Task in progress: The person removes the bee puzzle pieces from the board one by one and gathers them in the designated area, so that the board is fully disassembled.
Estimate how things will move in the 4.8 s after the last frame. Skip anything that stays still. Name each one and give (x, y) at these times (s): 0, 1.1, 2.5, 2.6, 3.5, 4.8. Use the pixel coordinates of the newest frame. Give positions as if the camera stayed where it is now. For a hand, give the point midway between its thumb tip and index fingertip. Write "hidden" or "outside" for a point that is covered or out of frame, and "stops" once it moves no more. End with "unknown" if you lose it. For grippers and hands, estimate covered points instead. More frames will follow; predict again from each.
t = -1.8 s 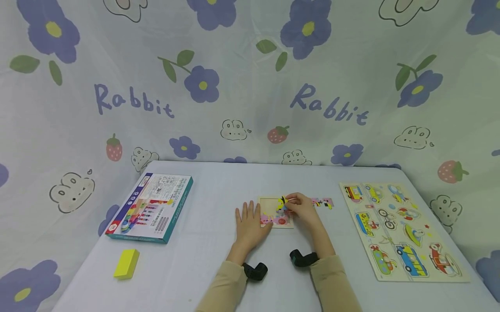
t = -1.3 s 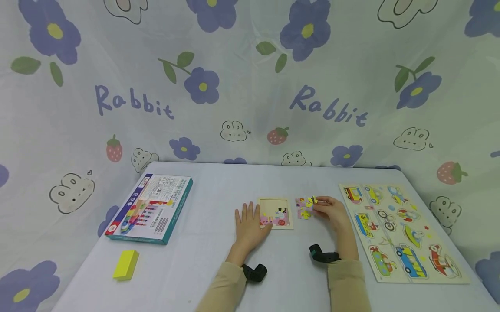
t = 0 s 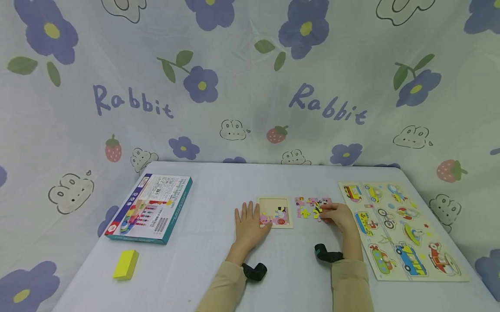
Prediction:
bee face puzzle piece: (283, 211) (283, 211) (282, 210) (282, 209) (321, 203) (327, 211)
right hand: (317, 213) (295, 203) (282, 211) (282, 211) (320, 201) (331, 211)

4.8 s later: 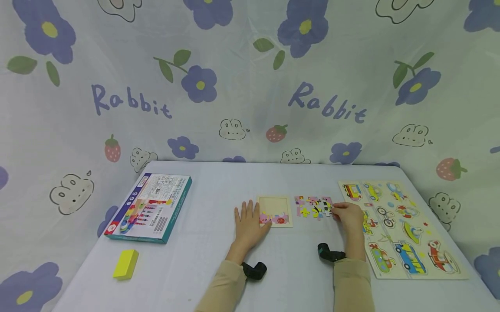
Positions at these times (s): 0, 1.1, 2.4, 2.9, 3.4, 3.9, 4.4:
pink corner puzzle piece: (266, 218) (266, 218) (265, 218) (264, 217) (269, 215) (300, 216) (303, 222)
right hand: (330, 209) (279, 204) (261, 221) (261, 219) (265, 212) (298, 215) (300, 220)

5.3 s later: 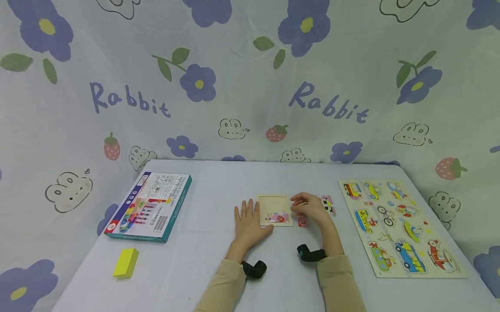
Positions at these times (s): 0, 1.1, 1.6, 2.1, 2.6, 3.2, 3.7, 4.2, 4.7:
pink and white edge puzzle piece: (273, 218) (274, 217) (274, 215) (300, 209) (320, 220) stops
right hand: (288, 206) (269, 222) (270, 218) (300, 210) (320, 218) (319, 222) (318, 220) (295, 202) (279, 215)

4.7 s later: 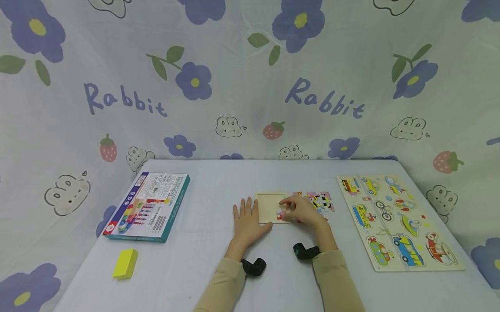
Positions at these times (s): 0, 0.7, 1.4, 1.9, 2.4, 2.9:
pink corner puzzle piece with red spot: (281, 215) (282, 214) (301, 208) (327, 216) (331, 219) hidden
right hand: (277, 213) (278, 216) (298, 205) (324, 212) (331, 216) unknown

